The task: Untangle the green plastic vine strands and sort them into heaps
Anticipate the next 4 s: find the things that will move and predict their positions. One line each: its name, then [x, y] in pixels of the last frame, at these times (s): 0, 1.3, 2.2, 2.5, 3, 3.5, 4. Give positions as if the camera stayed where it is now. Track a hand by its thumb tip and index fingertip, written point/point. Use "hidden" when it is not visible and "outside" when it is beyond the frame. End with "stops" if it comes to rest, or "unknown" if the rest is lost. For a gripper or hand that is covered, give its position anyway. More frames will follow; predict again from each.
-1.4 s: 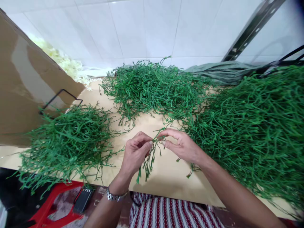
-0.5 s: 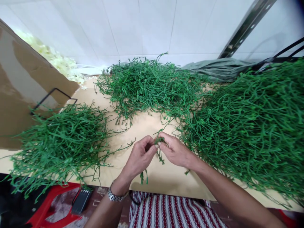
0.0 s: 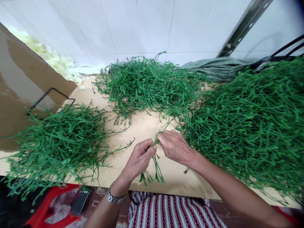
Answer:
green plastic vine sprig: [155, 156] [154, 156] [149, 146] [151, 150] [153, 153] [155, 153] [158, 146]
left hand: [155, 147]/[148, 154] [157, 146]/[153, 154] [149, 132]/[150, 138] [152, 136]/[151, 139] [152, 133]/[151, 134] [156, 131]/[155, 132] [157, 129]/[155, 131]
right hand: [162, 140]/[160, 144] [163, 141]/[161, 142] [158, 117]/[158, 121] [151, 144]/[156, 145] [155, 147]/[156, 152] [159, 147]/[163, 154] [160, 141]/[164, 147]

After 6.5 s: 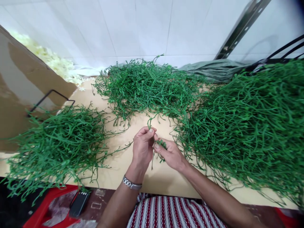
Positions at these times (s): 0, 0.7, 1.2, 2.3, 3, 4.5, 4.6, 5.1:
green plastic vine sprig: [159, 145] [162, 141] [161, 147] [163, 146] [158, 146] [163, 145] [162, 148] [166, 151]
left hand: [156, 130]/[154, 131] [143, 126]/[142, 128] [142, 129]/[143, 133] [141, 126]/[144, 131] [144, 121]/[145, 124] [143, 137]/[145, 139] [153, 140]/[158, 144] [159, 145]/[162, 150]
right hand: [154, 144]/[157, 151] [169, 137]/[165, 139] [155, 154]/[152, 140] [156, 146]/[158, 143] [152, 146]/[153, 154] [174, 150]/[164, 147] [173, 151]/[163, 150] [157, 157]/[160, 155]

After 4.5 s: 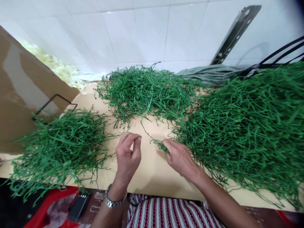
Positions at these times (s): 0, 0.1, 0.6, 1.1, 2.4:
green plastic vine sprig: [161, 146] [160, 150] [164, 152] [165, 153] [168, 149]
single thin green vine strand: hidden hidden [137, 137] [140, 134] [141, 131]
left hand: [141, 138]/[144, 140] [151, 141]/[156, 145] [157, 147]/[160, 151] [161, 150]/[160, 154] [158, 145]/[153, 153]
right hand: [172, 152]/[163, 149] [171, 153]/[161, 151] [155, 158]/[158, 156] [158, 156]/[159, 163] [160, 154]/[160, 158]

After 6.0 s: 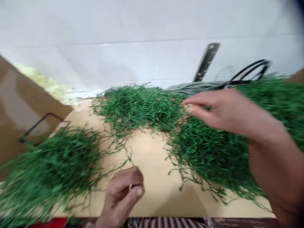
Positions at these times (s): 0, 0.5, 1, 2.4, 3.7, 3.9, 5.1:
single thin green vine strand: [128, 157] [127, 183] hidden hidden hidden hidden hidden
tangled green plastic vine bunch: hidden hidden hidden [139, 141] [164, 143] [167, 142] [151, 164]
left hand: [142, 186]/[141, 198] [129, 216]/[135, 213] unknown
right hand: [189, 109]/[182, 105] [123, 134]/[118, 130] [126, 131]/[123, 131] [146, 135]/[144, 137] [170, 154]/[172, 156] [169, 147]/[171, 152] [161, 154]/[157, 153]

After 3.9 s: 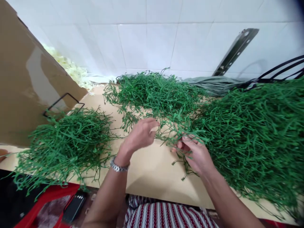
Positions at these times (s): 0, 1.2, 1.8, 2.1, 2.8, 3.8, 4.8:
tangled green plastic vine bunch: [180, 132] [161, 149] [163, 144] [164, 143] [162, 149] [164, 146] [168, 149]
left hand: [155, 131]/[162, 127] [150, 133]/[151, 135] [154, 132]/[153, 134] [155, 132]/[153, 134] [159, 142]/[160, 146] [162, 156]/[160, 157] [163, 158]/[164, 161]
right hand: [181, 136]/[182, 142] [171, 142]/[167, 141] [164, 149]/[162, 144] [166, 148]/[163, 151] [166, 150]/[163, 153] [167, 155]/[163, 153] [168, 158]/[169, 160]

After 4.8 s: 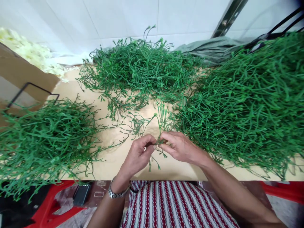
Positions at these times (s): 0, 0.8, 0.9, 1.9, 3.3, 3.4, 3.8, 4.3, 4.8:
tangled green plastic vine bunch: [161, 135] [161, 150] [161, 145] [162, 137] [159, 137] [159, 137] [155, 136] [158, 134] [162, 137]
left hand: [155, 145]/[157, 148] [157, 171]/[149, 181] [154, 164]/[149, 172] [162, 145]/[161, 142] [160, 141]/[158, 142] [160, 141]/[157, 141] [159, 141]/[156, 142] [158, 135]/[154, 136] [162, 134]/[159, 133]
right hand: [161, 144]/[162, 146] [177, 177]/[182, 184] [183, 175]/[184, 181] [162, 147]/[160, 149] [158, 147]/[157, 155] [159, 147]/[158, 155] [160, 148]/[160, 156] [170, 136]/[170, 145] [160, 147]/[160, 147]

